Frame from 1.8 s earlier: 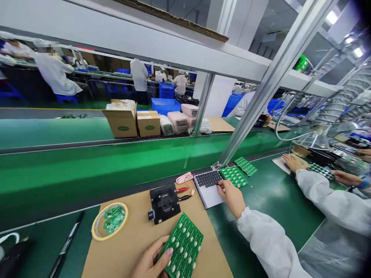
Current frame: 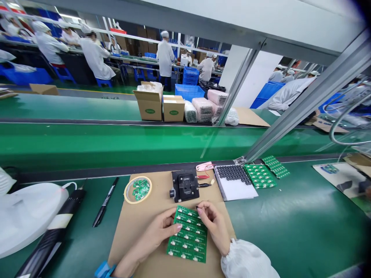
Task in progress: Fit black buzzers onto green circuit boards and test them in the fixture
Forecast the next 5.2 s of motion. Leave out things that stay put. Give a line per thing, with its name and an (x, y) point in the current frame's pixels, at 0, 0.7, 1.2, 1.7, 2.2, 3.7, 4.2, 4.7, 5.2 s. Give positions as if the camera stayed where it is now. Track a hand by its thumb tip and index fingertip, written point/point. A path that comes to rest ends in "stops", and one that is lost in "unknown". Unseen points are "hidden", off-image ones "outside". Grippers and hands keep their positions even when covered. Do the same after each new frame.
round black buzzer: (197, 207) (202, 216) stops
round black buzzer: hidden hidden hidden hidden (246, 181) (201, 222) stops
left hand: (185, 225)/(190, 212) (184, 215)/(186, 211) (184, 215)/(187, 210) (185, 217)/(187, 210) (184, 215)/(185, 208) (185, 216)/(188, 211) stops
right hand: (199, 209)/(197, 211) (204, 217)/(202, 218) (204, 218)/(202, 220) (207, 222)/(199, 218) (249, 181)/(247, 183) (205, 225)/(203, 224) (204, 227)/(203, 228) (240, 190)/(237, 188) (245, 180)/(244, 181)

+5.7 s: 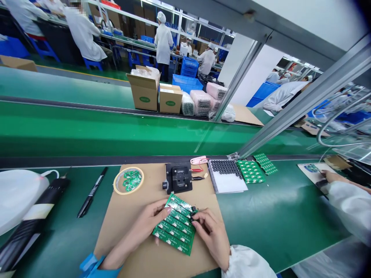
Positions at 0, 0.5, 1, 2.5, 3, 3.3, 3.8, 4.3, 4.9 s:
round black buzzer: hidden hidden hidden hidden (242, 171) (242, 171) (192, 225) (190, 228) (190, 229)
right hand: (195, 221)/(192, 221) (195, 224)/(193, 222) (195, 225)/(192, 222) (253, 175)/(250, 169) (243, 173)/(240, 171) (243, 172)/(242, 173) (195, 227)/(194, 227) (193, 230)/(191, 229) (194, 233)/(190, 231)

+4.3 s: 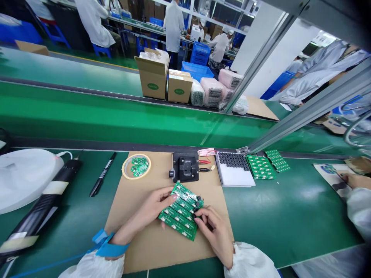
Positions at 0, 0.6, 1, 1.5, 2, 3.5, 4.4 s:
round black buzzer: hidden hidden hidden (245, 166) (196, 218) (191, 223) (192, 224)
right hand: (197, 218)/(195, 217) (197, 221)/(194, 219) (223, 195)/(218, 192) (247, 166)/(244, 168) (201, 219)/(198, 218) (198, 226)/(190, 224) (195, 226)/(192, 224)

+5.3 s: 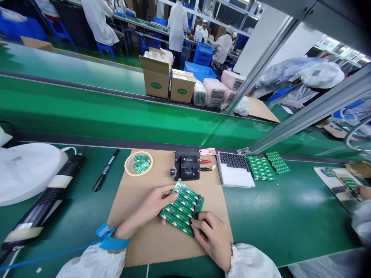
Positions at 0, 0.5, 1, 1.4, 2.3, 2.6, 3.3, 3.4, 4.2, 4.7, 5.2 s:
round black buzzer: hidden hidden (247, 166) (264, 174) (203, 204) (200, 210) (201, 219) (198, 222) (192, 229) stops
right hand: (195, 225)/(192, 224) (227, 194)/(221, 187) (249, 167)/(247, 168) (256, 166)/(253, 168) (203, 206)/(201, 207) (200, 212)/(199, 211) (204, 222)/(202, 222) (202, 226)/(199, 224) (195, 233)/(191, 231) (208, 225)/(199, 216) (230, 165)/(228, 165)

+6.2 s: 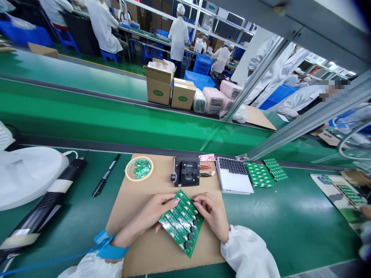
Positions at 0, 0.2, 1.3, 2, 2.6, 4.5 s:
round black buzzer: hidden hidden (231, 169) (190, 208) (190, 207) hidden
right hand: (196, 203)/(193, 203) (194, 204)/(192, 204) (233, 170)/(232, 171) (193, 209)/(191, 207) (193, 209)/(191, 210) (237, 211)/(220, 204)

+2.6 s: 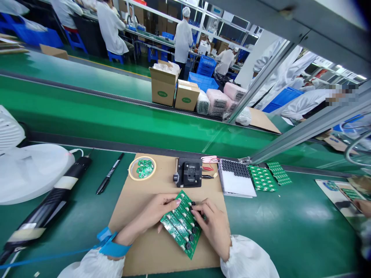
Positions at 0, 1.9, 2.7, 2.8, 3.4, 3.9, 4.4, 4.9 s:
round black buzzer: hidden hidden (218, 193) (197, 212) (189, 214) (188, 214) (189, 213) (189, 211)
right hand: (194, 211)/(192, 211) (240, 214)/(222, 206) (222, 194)/(220, 194) (203, 211)/(201, 211) (193, 217)/(190, 214) (192, 217)/(190, 218) (194, 217)/(189, 219) (243, 176)/(240, 175)

